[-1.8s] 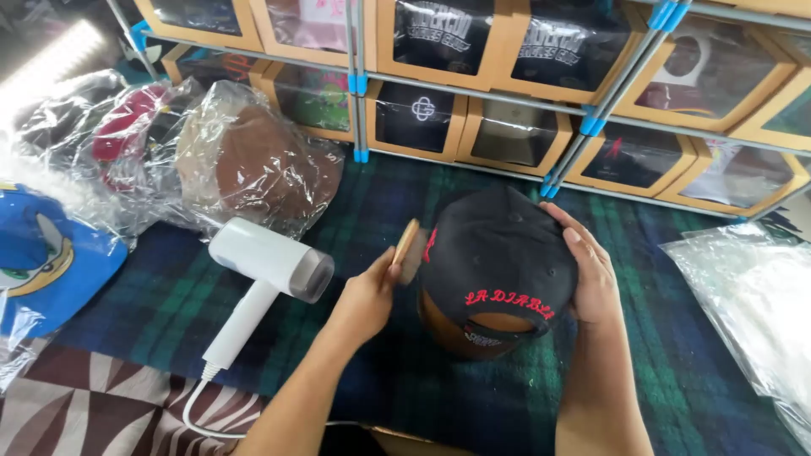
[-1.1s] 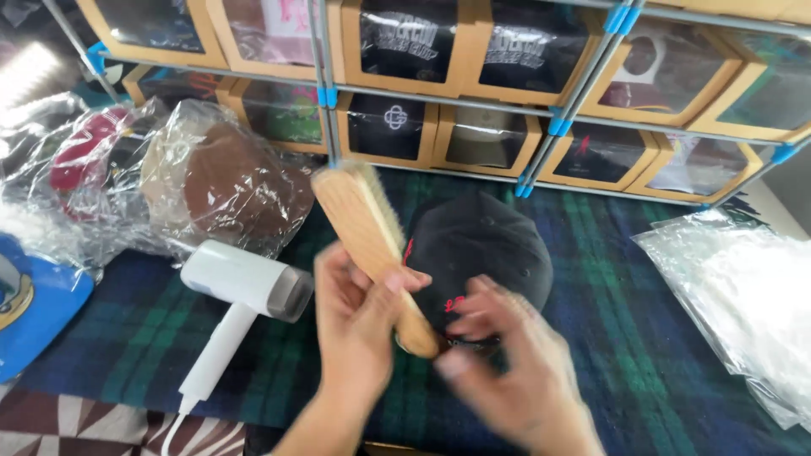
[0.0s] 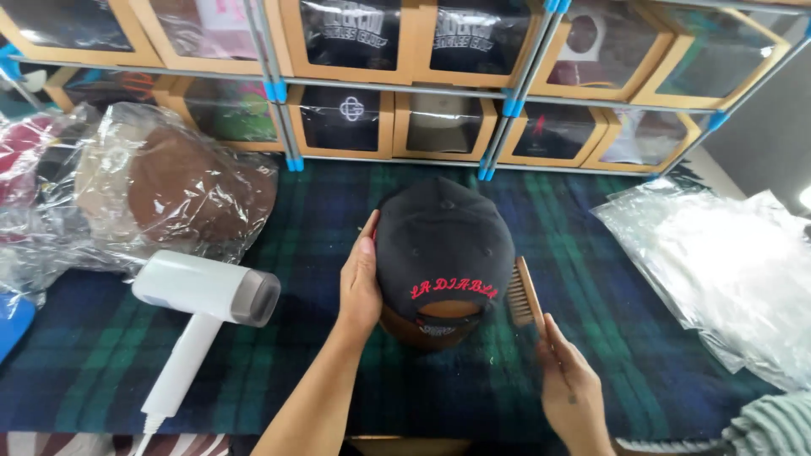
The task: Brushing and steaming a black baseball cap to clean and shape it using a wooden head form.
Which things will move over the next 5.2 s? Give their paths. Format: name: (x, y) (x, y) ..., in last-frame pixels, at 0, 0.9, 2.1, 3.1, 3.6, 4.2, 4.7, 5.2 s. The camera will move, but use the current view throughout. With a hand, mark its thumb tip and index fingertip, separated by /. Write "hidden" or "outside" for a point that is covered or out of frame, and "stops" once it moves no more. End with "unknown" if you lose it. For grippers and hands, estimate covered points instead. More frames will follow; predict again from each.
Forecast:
black baseball cap with red embroidery: (444, 247) (444, 247) (439, 241) (429, 166) (429, 157) (477, 276) (448, 296) (454, 309)
wooden bristle brush: (528, 304) (546, 261) (553, 284) stops
wooden head form: (433, 323) (433, 323) (433, 315) (426, 234) (420, 234) (431, 175) stops
white cardboard cap insert: hidden hidden hidden hidden hidden hidden (443, 310) (428, 302)
left hand: (365, 239)/(375, 215) (361, 240)/(372, 213) (363, 223)/(399, 227) (370, 151)/(386, 163) (371, 133)/(375, 134) (366, 300)/(390, 236) (380, 320)/(388, 334) (392, 325)/(397, 336)
right hand: (543, 348)/(547, 319) (557, 290)/(549, 284) (505, 286)/(500, 253) (480, 195)/(471, 185) (488, 148)/(466, 153) (576, 247)/(555, 256) (568, 294)/(556, 316) (417, 294)/(401, 256)

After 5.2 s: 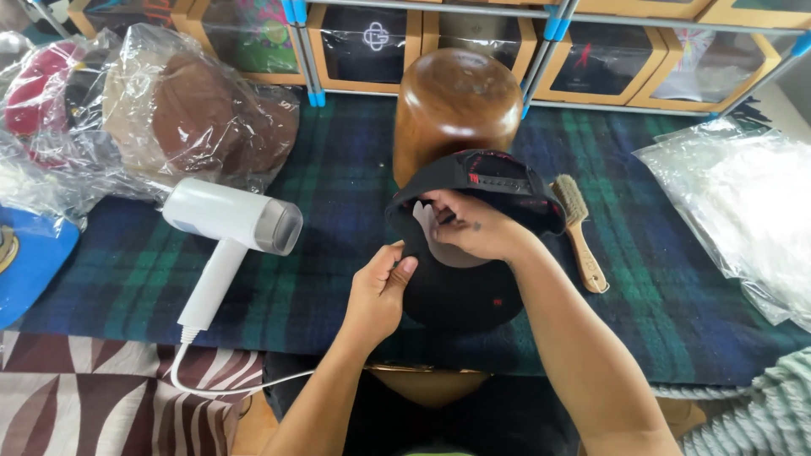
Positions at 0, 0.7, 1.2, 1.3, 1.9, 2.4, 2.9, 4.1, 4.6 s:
black baseball cap with red embroidery: (471, 247) (430, 244) (419, 241) (423, 242) (431, 218) (371, 175) (434, 173) (472, 246) (483, 260)
wooden bristle brush: (578, 232) (578, 232) (578, 232) (578, 232) (578, 232) (578, 232) (578, 232) (524, 271) (495, 203)
wooden head form: (456, 114) (456, 114) (456, 114) (456, 114) (456, 114) (468, 112) (464, 88) (440, 112) (440, 112)
white cardboard cap insert: (446, 243) (604, 117) (497, 177) (497, 177) hidden hidden hidden hidden hidden
left hand: (407, 261)/(412, 272) (364, 265)/(362, 282) (357, 276)/(352, 294) (360, 274)/(356, 291) (346, 236)/(352, 258) (386, 150)/(386, 146) (373, 133)/(387, 127) (437, 293)/(427, 240) (436, 300)/(428, 258)
right hand: (435, 234)/(420, 196) (621, 75)/(638, 23) (519, 114)/(508, 110) (508, 117)/(498, 123) (524, 129)/(512, 114) (530, 108)/(510, 104) (526, 102)/(519, 98) (535, 328)/(560, 276) (528, 240)/(528, 209)

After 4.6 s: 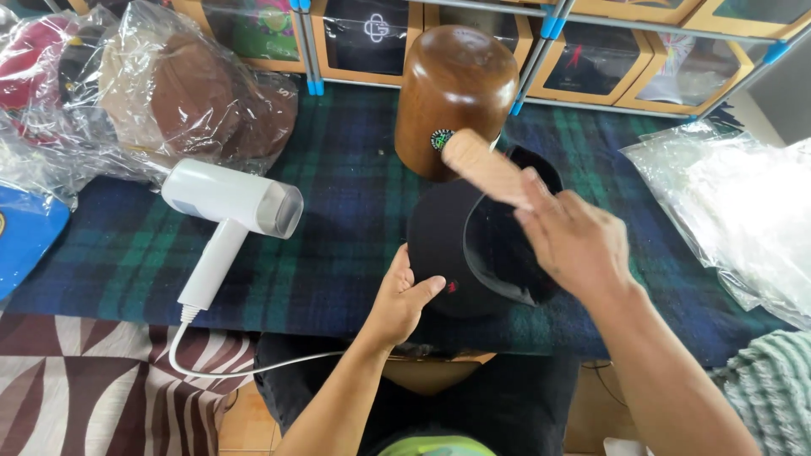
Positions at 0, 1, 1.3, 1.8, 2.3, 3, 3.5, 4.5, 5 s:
black baseball cap with red embroidery: (479, 241) (462, 212) (462, 216) (450, 208) (471, 199) (473, 199) (475, 197) (470, 194) (465, 198)
wooden bristle brush: (497, 177) (481, 179) (480, 165) (485, 129) (443, 191) (435, 296) (457, 206) (462, 232) (503, 256)
left hand: (434, 280)/(425, 240) (423, 245)/(418, 218) (411, 249)/(404, 225) (412, 239)/(407, 212) (405, 249)/(398, 222) (401, 189)/(416, 184) (405, 195)/(421, 189) (389, 191)/(401, 186) (404, 219)/(395, 199)
right hand: (527, 214)/(526, 184) (518, 215)/(506, 209) (515, 196)/(501, 189) (511, 167)/(508, 173) (477, 210)/(482, 219) (471, 297)/(451, 285) (491, 237)/(504, 237) (499, 252)/(500, 243) (532, 302)/(527, 258)

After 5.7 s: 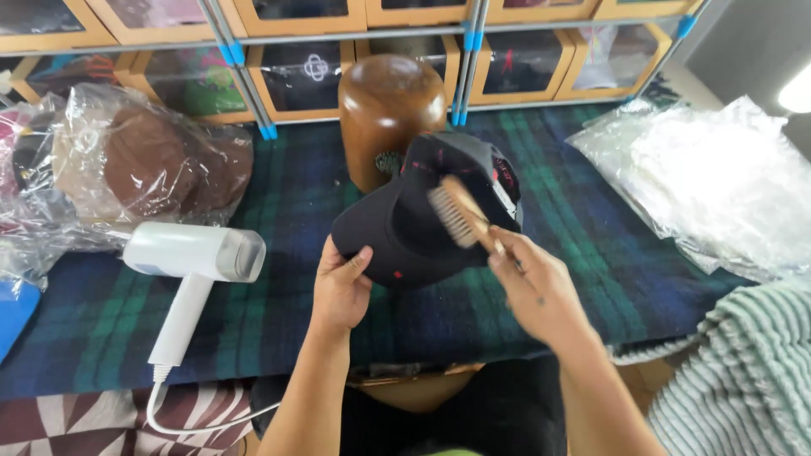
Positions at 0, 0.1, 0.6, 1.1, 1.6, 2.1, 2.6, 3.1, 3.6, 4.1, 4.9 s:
black baseball cap with red embroidery: (424, 213) (431, 220) (426, 226) (421, 227) (402, 234) (401, 234) (397, 220) (401, 224) (406, 229) (393, 236) (407, 203)
wooden bristle brush: (469, 218) (446, 222) (436, 222) (428, 248) (443, 239) (469, 216) (467, 218) (418, 248) (418, 261) (444, 248) (479, 97)
left hand: (367, 246)/(357, 220) (373, 254)/(364, 231) (373, 260)/(365, 244) (377, 270)/(367, 253) (359, 268)/(348, 248) (354, 268)/(343, 247) (344, 264)/(331, 243) (351, 261)/(336, 239) (357, 257)/(344, 232) (349, 250)/(330, 219) (379, 162)/(362, 112)
right hand: (497, 258)/(491, 238) (469, 265)/(466, 242) (461, 261)/(454, 242) (443, 277)/(437, 258) (466, 267)/(462, 251) (492, 248)/(485, 226) (488, 256)/(484, 230) (448, 287)/(440, 266) (441, 294)/(436, 275) (464, 272)/(469, 261) (457, 169)/(478, 159)

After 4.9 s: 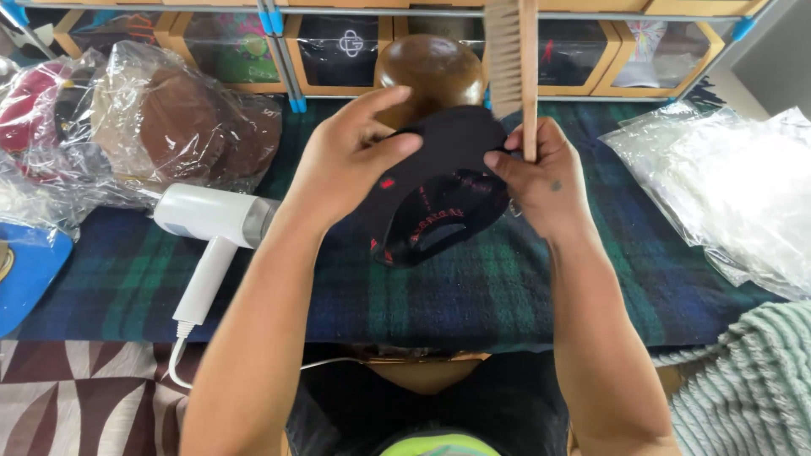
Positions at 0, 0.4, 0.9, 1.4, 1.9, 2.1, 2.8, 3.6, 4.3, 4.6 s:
black baseball cap with red embroidery: (437, 184) (417, 165) (407, 161) (430, 171) (435, 173) (408, 155) (428, 202) (462, 142) (468, 122) (452, 130)
wooden bristle brush: (520, 82) (549, 162) (472, 208) (467, 197) (420, 242) (477, 217) (461, 180) (461, 178) (437, 224) (462, 196)
left hand: (417, 139)/(403, 88) (364, 179)/(372, 162) (349, 191)/(358, 165) (375, 190)/(387, 169) (383, 184)/(399, 174) (354, 142)/(362, 140) (444, 127)/(435, 126) (443, 121)/(430, 125) (431, 104)/(433, 96) (403, 132)/(408, 127)
right hand: (489, 155)/(511, 146) (520, 203)/(514, 222) (485, 242)/(483, 218) (483, 245)/(482, 216) (433, 282)/(432, 256) (499, 264)/(494, 228) (502, 222)/(483, 211) (502, 214)/(483, 193) (466, 245)/(452, 221) (494, 240)/(477, 214)

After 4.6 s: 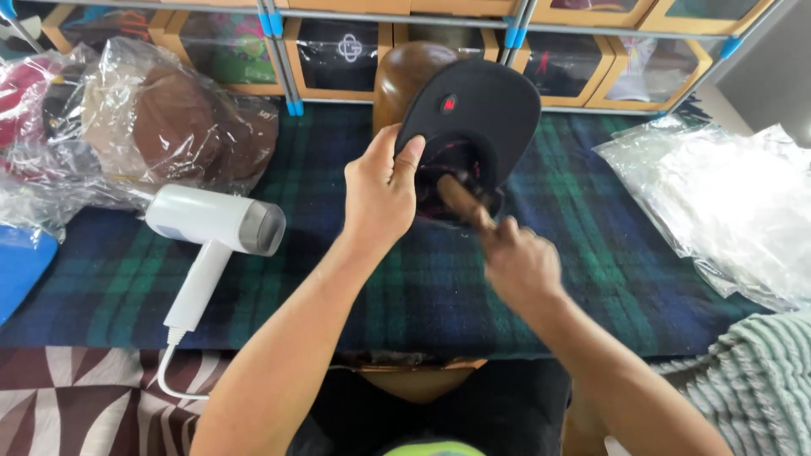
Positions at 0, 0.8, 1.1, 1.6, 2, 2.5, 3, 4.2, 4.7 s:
black baseball cap with red embroidery: (465, 139) (398, 141) (415, 175) (442, 172) (450, 180) (439, 209) (451, 215) (460, 180) (453, 230)
wooden bristle brush: (466, 205) (486, 211) (443, 246) (444, 236) (439, 250) (453, 197) (432, 267) (449, 272) (466, 248)
left hand: (416, 139)/(422, 134) (345, 175)/(351, 166) (358, 204)/(367, 195) (420, 124)/(414, 115) (451, 118)/(449, 117) (442, 136)/(435, 138) (443, 147)/(436, 156) (415, 137)/(410, 132) (423, 215)/(414, 196)
right hand: (496, 250)/(481, 223) (515, 257)/(501, 228) (460, 275)/(456, 255) (487, 272)/(467, 251) (466, 267)/(455, 257) (488, 226)/(484, 217) (473, 283)/(466, 273) (483, 302)/(479, 290) (511, 277)/(494, 259)

